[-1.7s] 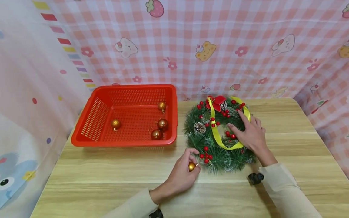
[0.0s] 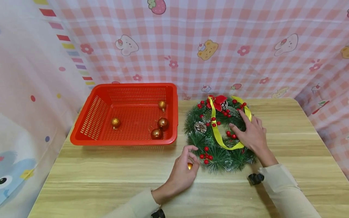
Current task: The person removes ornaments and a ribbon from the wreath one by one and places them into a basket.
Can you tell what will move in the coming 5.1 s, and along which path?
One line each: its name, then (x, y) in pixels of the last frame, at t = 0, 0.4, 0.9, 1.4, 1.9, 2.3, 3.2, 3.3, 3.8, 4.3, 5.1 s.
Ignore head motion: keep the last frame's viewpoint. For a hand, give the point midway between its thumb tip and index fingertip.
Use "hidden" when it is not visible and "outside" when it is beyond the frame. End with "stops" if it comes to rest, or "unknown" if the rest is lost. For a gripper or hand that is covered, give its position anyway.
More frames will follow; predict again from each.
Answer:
small gold ball ornament: (190, 166) (189, 167) (190, 167) (189, 166) (190, 164) (192, 164) (199, 168) (200, 169) (204, 172) (205, 171) (192, 154)
left hand: (196, 154) (197, 155) (197, 157) (197, 155) (200, 153) (199, 155) (198, 156) (199, 156) (203, 156) (205, 157) (190, 139)

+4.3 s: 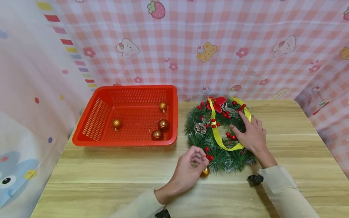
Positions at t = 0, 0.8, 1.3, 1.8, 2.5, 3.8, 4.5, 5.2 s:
small gold ball ornament: (205, 171) (193, 157) (171, 136) (150, 126) (141, 127) (147, 142) stops
left hand: (205, 157) (190, 139) (167, 118) (148, 111) (138, 113) (170, 119) (179, 124) (178, 124)
right hand: (231, 117) (231, 118) (231, 118) (232, 118) (231, 118) (232, 118) (243, 113) (245, 116)

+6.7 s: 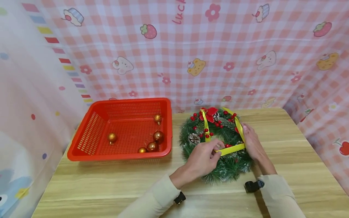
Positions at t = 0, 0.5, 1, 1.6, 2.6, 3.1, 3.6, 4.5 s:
yellow satin ribbon: (221, 152) (209, 136) (190, 126) (173, 119) (145, 110) (148, 114) (148, 114) (149, 118)
left hand: (220, 149) (205, 133) (186, 125) (163, 118) (130, 110) (136, 111) (137, 112) (138, 116)

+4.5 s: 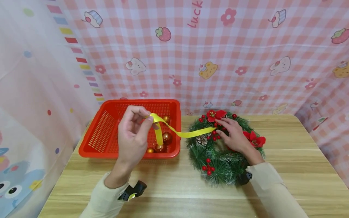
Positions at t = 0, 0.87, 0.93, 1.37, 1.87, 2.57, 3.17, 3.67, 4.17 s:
yellow satin ribbon: (160, 119) (149, 121) (148, 122) (142, 124) (137, 123) (132, 123) (117, 117) (120, 121) (130, 130)
left hand: (151, 117) (132, 117) (130, 117) (123, 118) unknown
right hand: (214, 125) (214, 129) (214, 129) (215, 131) (217, 132) (216, 130) (216, 130) (216, 129) (219, 127)

